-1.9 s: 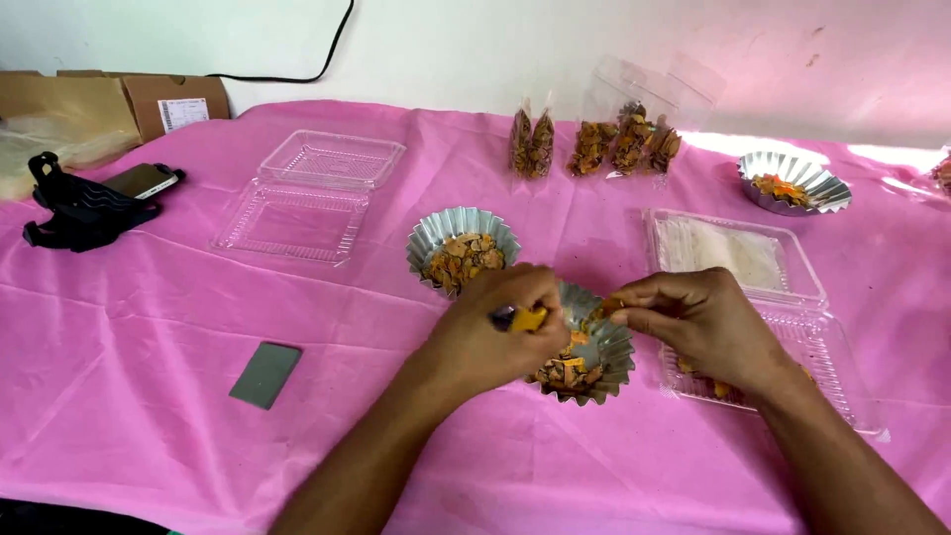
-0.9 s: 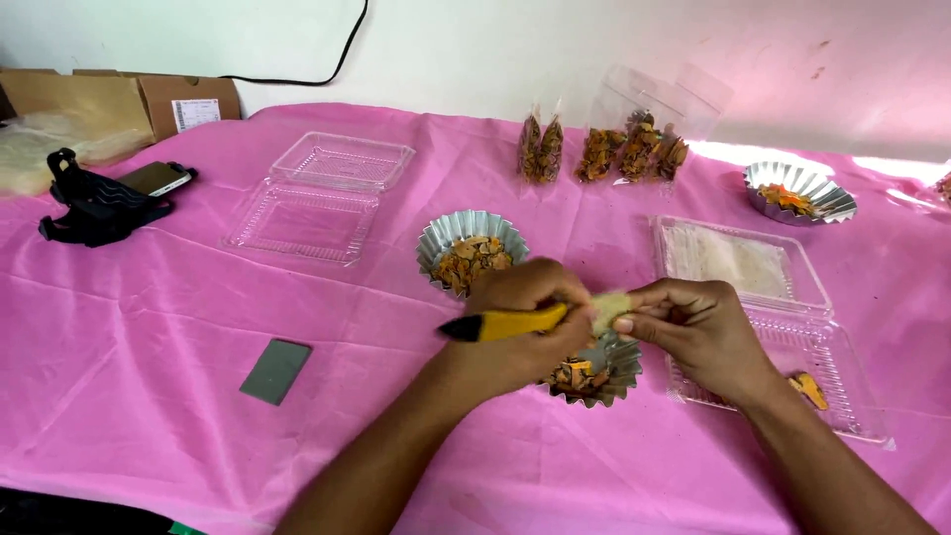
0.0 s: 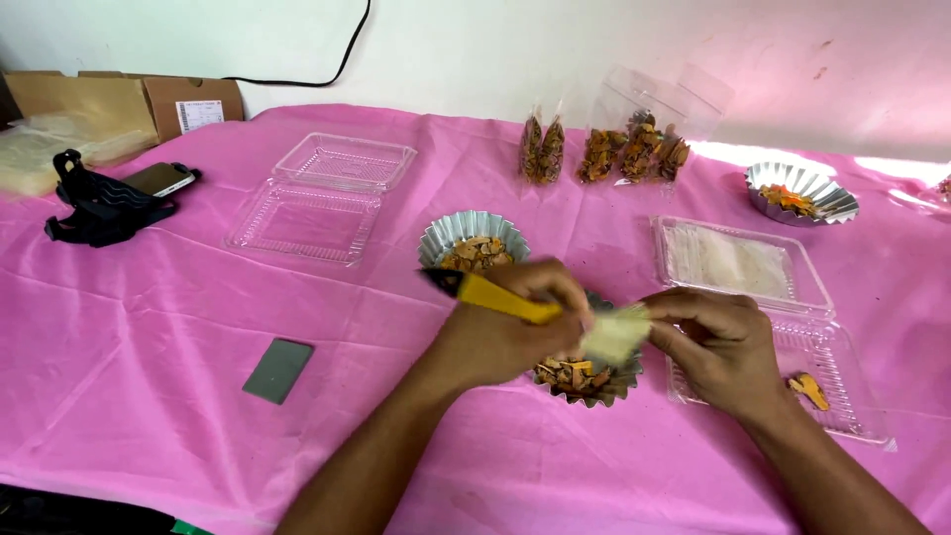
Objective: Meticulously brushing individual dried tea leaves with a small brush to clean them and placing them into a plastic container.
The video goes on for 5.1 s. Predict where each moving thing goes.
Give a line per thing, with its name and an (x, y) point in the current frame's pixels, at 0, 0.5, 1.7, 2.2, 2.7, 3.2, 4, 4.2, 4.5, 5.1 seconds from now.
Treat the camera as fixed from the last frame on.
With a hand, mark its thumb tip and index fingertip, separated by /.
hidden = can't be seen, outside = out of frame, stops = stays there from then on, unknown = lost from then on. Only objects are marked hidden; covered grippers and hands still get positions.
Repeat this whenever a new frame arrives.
dried orange-brown leaf piece: hidden hidden (583, 335) (607, 317) (611, 318) (609, 306) (608, 307) (599, 317) stops
left hand: (590, 321)/(585, 325) (596, 307)/(587, 298) (550, 290)/(545, 305) (569, 311)/(558, 317) (569, 298)/(563, 305) (558, 293)/(549, 299) (575, 302)/(572, 308) (566, 305)/(557, 313) (572, 313)/(566, 320) (579, 319)/(571, 322)
right hand: (643, 327)/(640, 311) (650, 322)/(641, 307) (586, 334)/(578, 334) (612, 311)/(603, 306) (616, 324)/(608, 300) (630, 306)/(615, 290) (601, 324)/(609, 270) (594, 333)/(599, 273) (603, 337)/(597, 281) (602, 335)/(595, 294)

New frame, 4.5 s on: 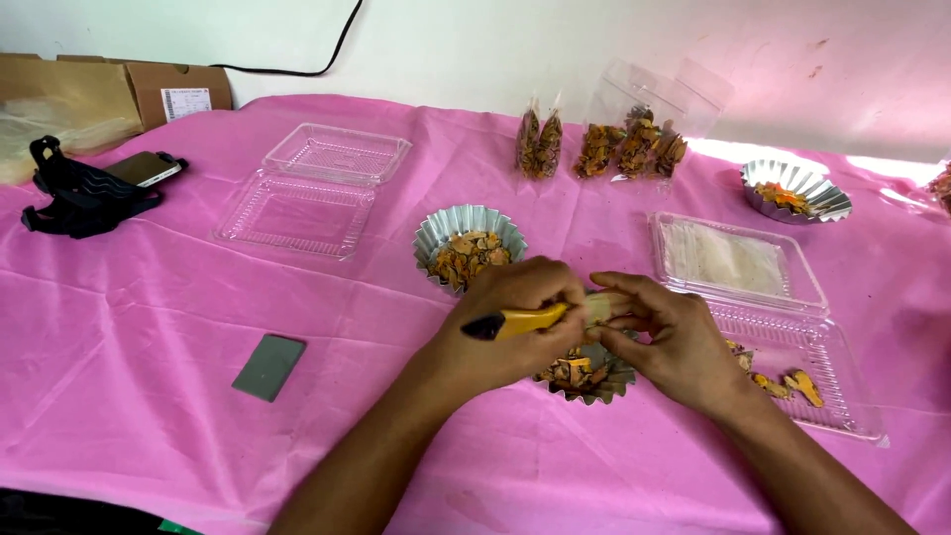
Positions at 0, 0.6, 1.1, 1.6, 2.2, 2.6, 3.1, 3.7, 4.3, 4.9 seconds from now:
small yellow-handled brush: (541, 318) (542, 317) (530, 312) (526, 307) (517, 300) (522, 304) (523, 308) (553, 319) (545, 319) (524, 303)
left hand: (574, 310)/(569, 318) (581, 316)/(573, 320) (585, 301)/(579, 308) (582, 291)/(573, 299) (551, 279)/(530, 301) (553, 277)/(550, 292) (556, 286)/(551, 299) (579, 323)/(567, 326) (582, 317)/(568, 319) (580, 303)/(576, 302)
right hand: (602, 334)/(597, 277) (601, 332)/(594, 291) (612, 320)/(605, 295) (614, 319)/(608, 296) (713, 283)/(711, 265) (597, 339)/(601, 344) (594, 334)/(589, 329) (616, 300)/(612, 286) (615, 294)/(613, 287) (629, 300)/(624, 296)

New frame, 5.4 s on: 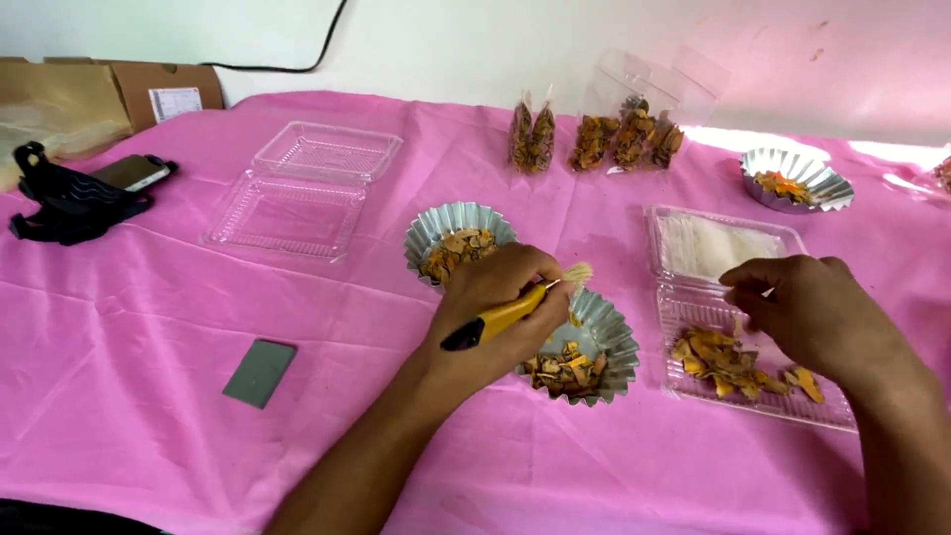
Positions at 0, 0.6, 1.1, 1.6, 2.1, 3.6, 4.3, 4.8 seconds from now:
small yellow-handled brush: (517, 309) (519, 316) (507, 322) (510, 323) (538, 332) (511, 304) (514, 311) (520, 316)
dried orange-brown leaf piece: hidden hidden (603, 317) (612, 285) (611, 294) (696, 332) hidden hidden
left hand: (565, 282)/(536, 316) (557, 286)/(567, 282) (567, 288)/(555, 314) (568, 301)/(562, 310) (584, 314)/(570, 324) (559, 289)/(547, 302) (558, 282)/(552, 286) (560, 285)/(552, 298)
right hand: (734, 295)/(723, 287) (572, 373)/(589, 376) (607, 311)/(591, 304) (617, 296)/(600, 293) (614, 294)/(594, 281) (714, 332)/(701, 341) (592, 354)/(600, 356) (605, 358)/(615, 369)

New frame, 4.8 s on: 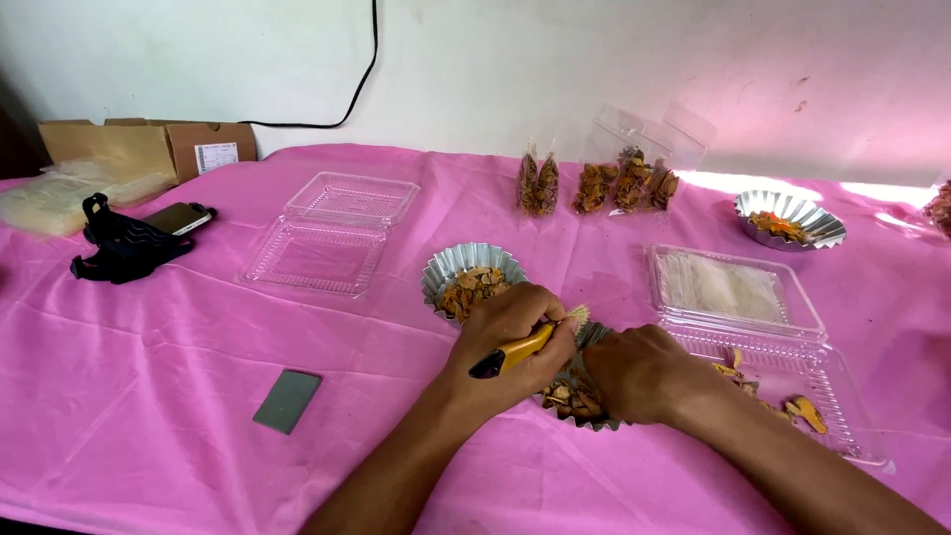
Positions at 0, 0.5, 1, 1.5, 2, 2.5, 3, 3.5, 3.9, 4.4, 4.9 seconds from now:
small yellow-handled brush: (528, 345) (535, 354) (529, 354) (515, 349) (543, 351) (553, 302) (545, 322) (538, 331) (533, 317) (524, 315) (525, 324)
dried orange-brown leaf piece: hidden (603, 329) (603, 356) (604, 330) (612, 311) (608, 308) (612, 315) (619, 309) (622, 313) hidden hidden
left hand: (563, 317)/(557, 329) (571, 327)/(564, 343) (566, 330)/(560, 343) (570, 310)/(559, 316) (583, 337)/(565, 345) (608, 290)/(598, 284) (585, 305)/(587, 300) (573, 321)/(575, 319) (582, 314)/(578, 311) (563, 317)/(560, 318) (560, 308)/(560, 308)
right hand: (612, 390)/(622, 400) (612, 337)/(593, 332) (608, 352)/(595, 339) (609, 339)/(594, 320) (621, 323)/(610, 309) (611, 319)/(603, 313) (622, 309)/(611, 302) (624, 313)/(612, 299) (625, 318)/(611, 291) (707, 358)/(728, 377) (578, 389)/(579, 390)

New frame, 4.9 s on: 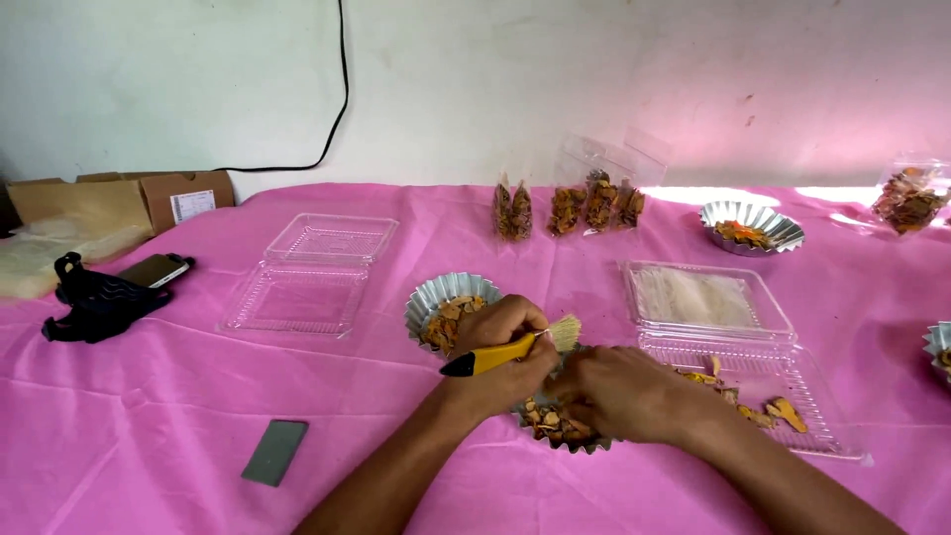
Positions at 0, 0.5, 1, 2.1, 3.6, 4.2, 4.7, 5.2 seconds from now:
dried orange-brown leaf piece: hidden hidden (593, 346) (594, 351) (605, 345) (620, 344) hidden hidden
left hand: (542, 332)/(542, 332) (543, 331)/(538, 335) (559, 344)/(557, 344) (564, 344)/(555, 346) (547, 348)/(543, 348) (565, 339)/(565, 331) (530, 328)/(532, 330) (527, 326)/(531, 333)
right hand: (568, 410)/(569, 411) (561, 405)/(558, 400) (590, 348)/(581, 345) (599, 350)/(598, 344) (610, 350)/(601, 340) (620, 346)/(611, 337) (657, 335)/(656, 346) (561, 416)/(560, 415)

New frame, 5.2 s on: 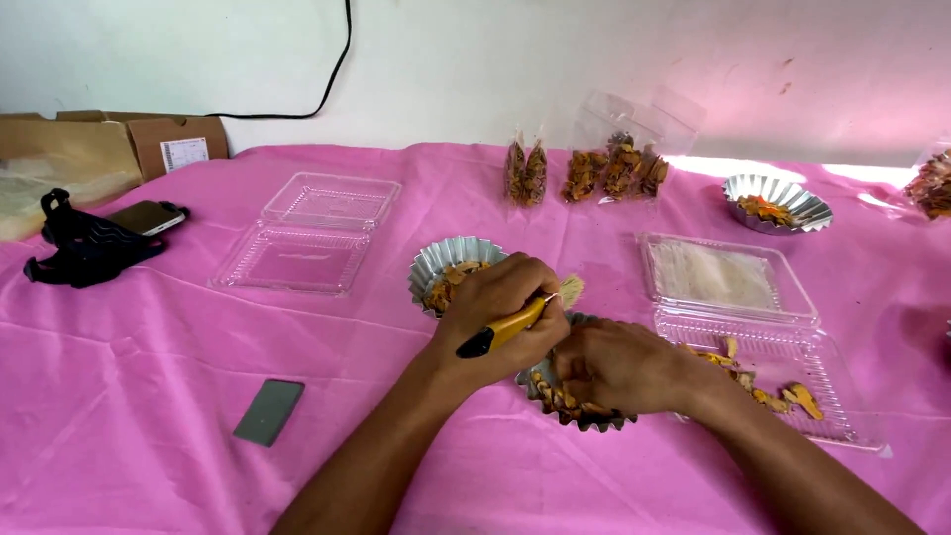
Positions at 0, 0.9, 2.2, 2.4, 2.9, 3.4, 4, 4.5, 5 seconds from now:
small yellow-handled brush: (519, 320) (536, 331) (532, 322) (516, 310) (518, 316) (521, 320) (548, 332) (534, 320) (520, 313)
dried orange-brown leaf piece: hidden (620, 311) (636, 300) (697, 358) hidden hidden hidden hidden hidden
left hand: (545, 297)/(549, 305) (577, 321)/(577, 329) (578, 326)/(572, 330) (561, 307)/(554, 313) (557, 302)/(557, 304) (561, 303)/(561, 305) (573, 329)/(571, 332) (581, 308)/(587, 303) (552, 330)/(578, 301)
right hand: (570, 391)/(569, 390) (618, 311)/(604, 307) (641, 309)/(632, 296) (718, 357)/(714, 373) (596, 380)/(591, 387) (575, 402)/(582, 398) (614, 311)/(603, 304) (617, 314)/(611, 303) (627, 316)/(623, 289)

